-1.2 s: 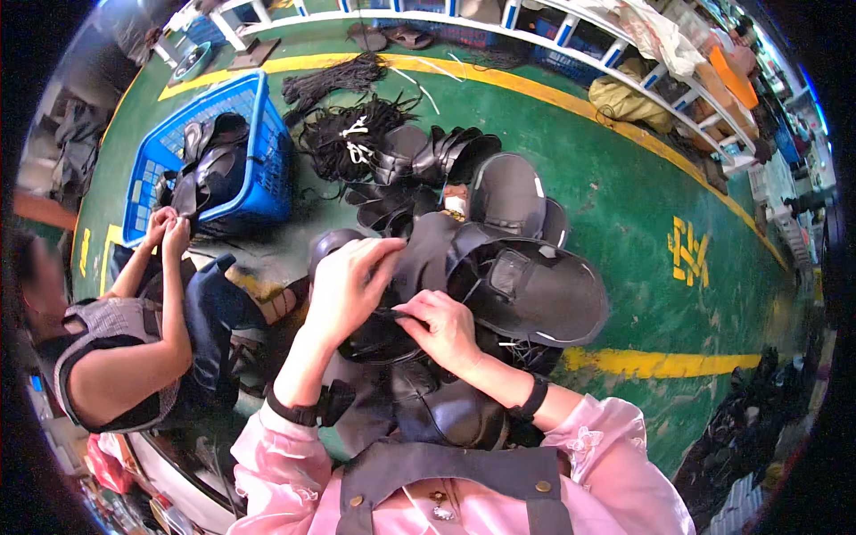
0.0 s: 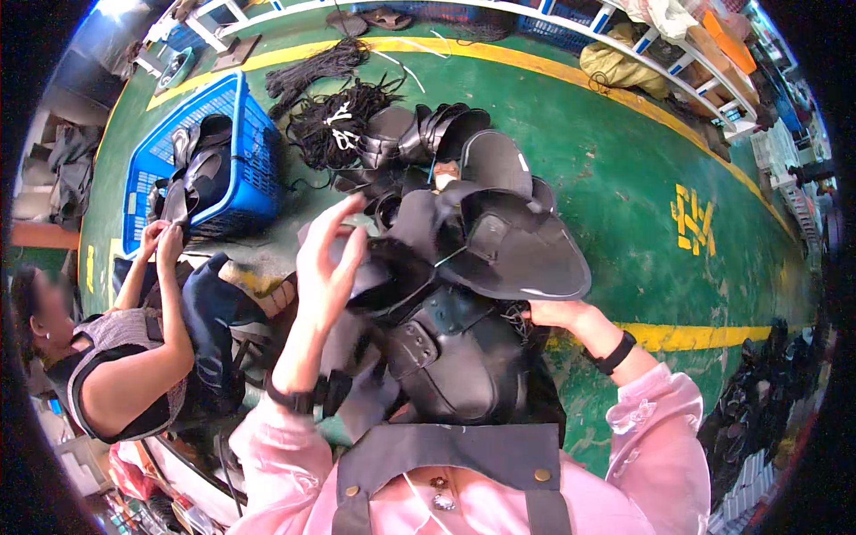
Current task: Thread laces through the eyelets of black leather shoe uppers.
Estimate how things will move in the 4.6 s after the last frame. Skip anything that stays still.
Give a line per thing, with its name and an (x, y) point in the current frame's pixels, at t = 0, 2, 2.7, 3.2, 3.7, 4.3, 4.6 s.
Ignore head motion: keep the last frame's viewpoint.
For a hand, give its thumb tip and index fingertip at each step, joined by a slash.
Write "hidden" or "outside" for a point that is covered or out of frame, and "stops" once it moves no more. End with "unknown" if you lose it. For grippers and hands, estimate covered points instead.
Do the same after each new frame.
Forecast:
black leather shoe upper: hidden (317, 258) (352, 266) (411, 187) (410, 241) (346, 263) (344, 268)
black shoelace: hidden (353, 263) (405, 305) (460, 248) (442, 285) (380, 313) (374, 314)
left hand: (356, 236)/(352, 212) (302, 328)/(327, 301) (326, 344)/(335, 338) (385, 267)/(387, 236) (406, 296)/(408, 269) (357, 376)/(340, 350) (350, 370)/(338, 345)
right hand: (520, 310)/(504, 285) (582, 385)/(579, 380) (388, 235)/(380, 207) (445, 165)/(437, 124) (442, 217)/(443, 171) (388, 245)/(397, 186) (381, 246)/(390, 187)

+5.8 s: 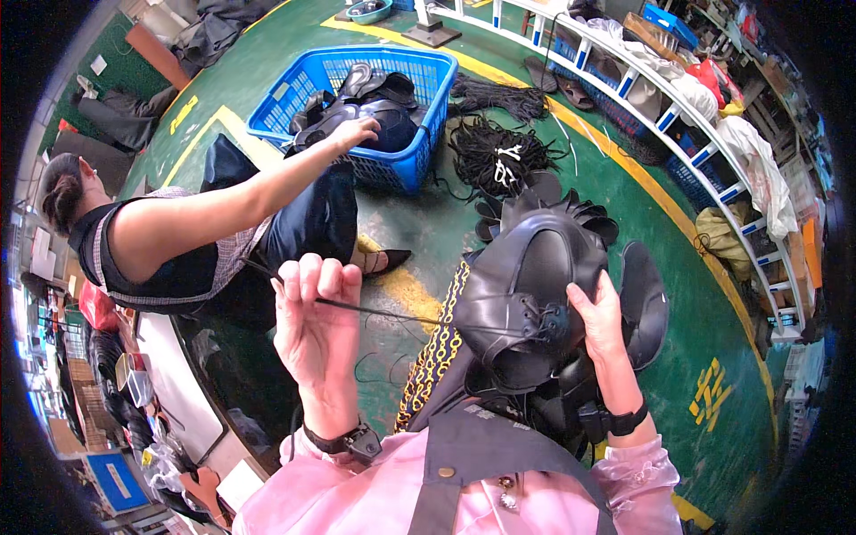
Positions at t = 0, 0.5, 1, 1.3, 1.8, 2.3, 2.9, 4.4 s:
black leather shoe upper: (530, 294) (531, 287) (543, 294) (543, 296) (524, 287) (525, 276) (532, 276) (512, 282)
black shoelace: (388, 316) (534, 320) (520, 308) (530, 320) (504, 376) (528, 384) (544, 327) (524, 329)
left hand: (285, 275)/(300, 298) (496, 335)/(503, 316) (477, 309)/(501, 283) (494, 329)/(508, 316) (426, 442)/(471, 412) (450, 474)/(468, 478) (492, 335)/(494, 329) (441, 369)/(476, 342)

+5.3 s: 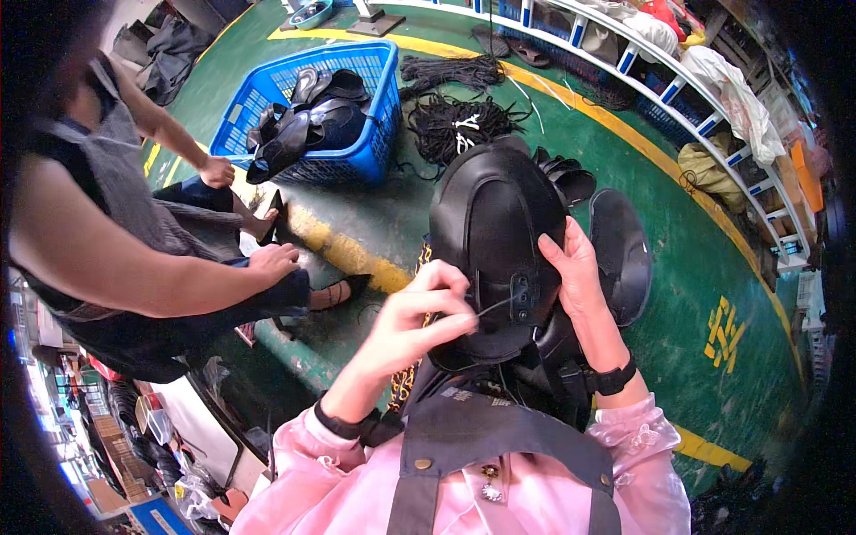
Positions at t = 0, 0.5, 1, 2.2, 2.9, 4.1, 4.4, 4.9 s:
black leather shoe upper: (495, 247) (539, 240) (561, 231) hidden hidden (573, 253) (570, 251) (677, 397)
black shoelace: (490, 310) (417, 352) hidden (389, 336) (392, 330) hidden hidden hidden
left hand: (465, 329)/(458, 328) (294, 415)/(295, 420) (361, 423)/(360, 426) (402, 328)/(402, 337) (402, 318)/(403, 325) (390, 303)/(387, 301) (421, 229)/(425, 222) (490, 227)/(495, 212)
right hand: (540, 237)/(543, 210) (601, 214)/(598, 207) (633, 209)/(626, 206) (553, 208)/(546, 221) (532, 219)/(524, 233) (559, 229)/(544, 239) (631, 231)/(614, 220) (701, 369)/(685, 380)

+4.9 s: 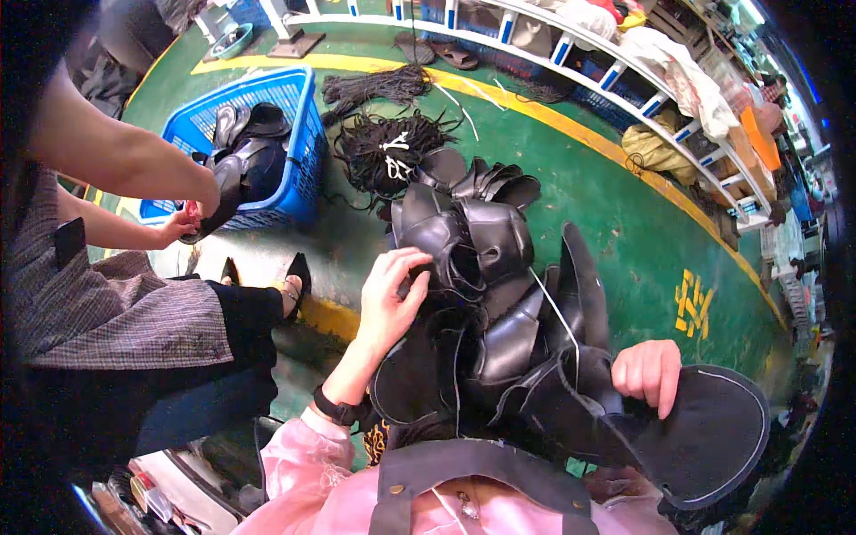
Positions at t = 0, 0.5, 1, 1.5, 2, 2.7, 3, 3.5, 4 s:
black leather shoe upper: (655, 428) (644, 467) (605, 379) (627, 371) (627, 371) (627, 371) hidden hidden hidden
black leather shoe upper: (461, 247) (431, 238) (450, 247) (460, 247) (472, 289) (455, 286) (558, 286) (607, 296) (577, 216)
left hand: (427, 277)/(430, 260) (503, 261)/(474, 203) (496, 311)/(476, 254) (463, 321)/(429, 263) (433, 306)/(426, 267) (365, 363)/(377, 348) (381, 359)/(393, 346) (384, 322)/(389, 306) (393, 382)/(401, 357)
right hand: (679, 400)/(663, 413) (711, 402)/(641, 440) (638, 356)/(637, 350) (480, 292)/(482, 261) (522, 330)/(516, 274) (506, 334)/(505, 296) (543, 337)/(535, 319) (581, 356)/(572, 344) (569, 272)/(571, 249)

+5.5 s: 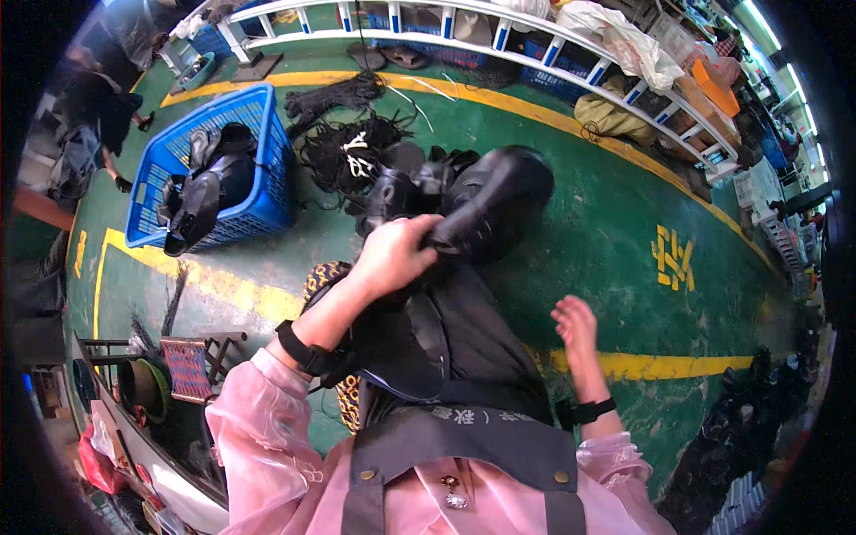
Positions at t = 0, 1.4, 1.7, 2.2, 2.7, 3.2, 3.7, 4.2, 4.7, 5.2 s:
black leather shoe upper: (492, 201) (400, 179) (397, 197) (397, 197) hidden hidden hidden hidden hidden hidden
black leather shoe upper: hidden (328, 275) (334, 274) (341, 274) (381, 261) (382, 299) (374, 292) (377, 299) (395, 287) (385, 289)
black leather shoe upper: hidden (262, 249) (269, 256) (266, 273) (191, 356) (281, 321) (247, 347) stops
black shoelace: hidden (340, 284) (342, 278) (362, 286) (382, 294) (402, 301) (380, 293) (384, 285) (398, 290) (380, 295)
left hand: (428, 253)/(439, 218) (281, 315)/(293, 301) (294, 313)/(303, 301) (318, 317)/(318, 315) (384, 343)/(389, 329) (347, 380)/(334, 386) (363, 310)/(358, 303) (371, 322)/(372, 315) (389, 327)/(389, 320) (365, 320)/(369, 317)
right hand: (568, 305)/(567, 298) (386, 133)/(399, 138) (373, 158)/(378, 152) (394, 271)/(393, 258) (443, 279)/(443, 260) (441, 335)/(442, 328) (442, 294)/(447, 291) (479, 290)/(470, 280) (494, 316)/(479, 303) (420, 303)/(392, 256)

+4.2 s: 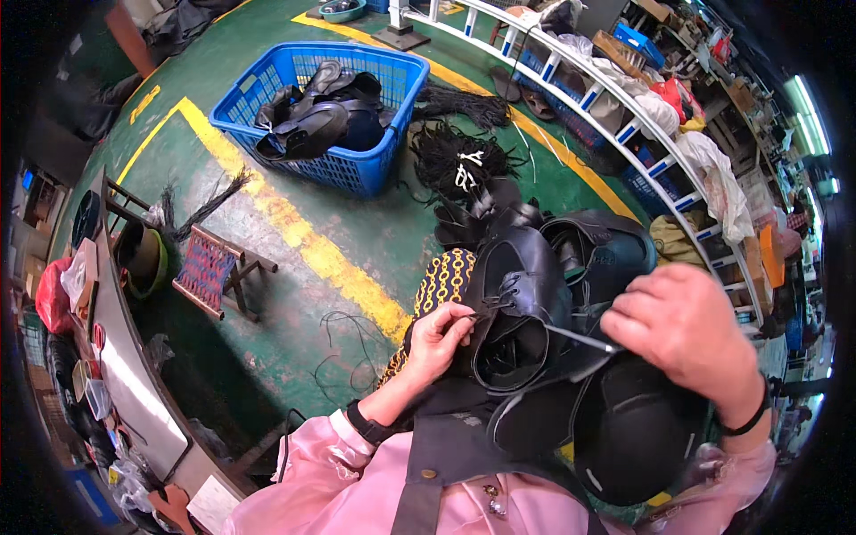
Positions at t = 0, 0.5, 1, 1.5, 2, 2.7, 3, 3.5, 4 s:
black leather shoe upper: (515, 308) (489, 302) (481, 300) (476, 302) (471, 303) (462, 279) (473, 283) (474, 277) (458, 278)
black shoelace: (498, 297) (493, 307) (481, 303) (460, 295) (460, 295) (475, 291) (477, 288) (500, 287) (497, 325)
left hand: (469, 322)/(471, 317) (470, 334)/(473, 328) (458, 318)/(461, 317) (432, 281)/(439, 282) (421, 281)/(426, 280) (472, 315)/(462, 271) (440, 303)/(453, 276) (487, 303)/(478, 306) (484, 389)/(501, 393)
right hand: (631, 337)/(630, 327) (553, 365)/(547, 349) (507, 326)/(500, 275) (501, 317)/(505, 286) (490, 317)/(498, 285) (483, 307)/(489, 278) (506, 290)/(511, 294) stops

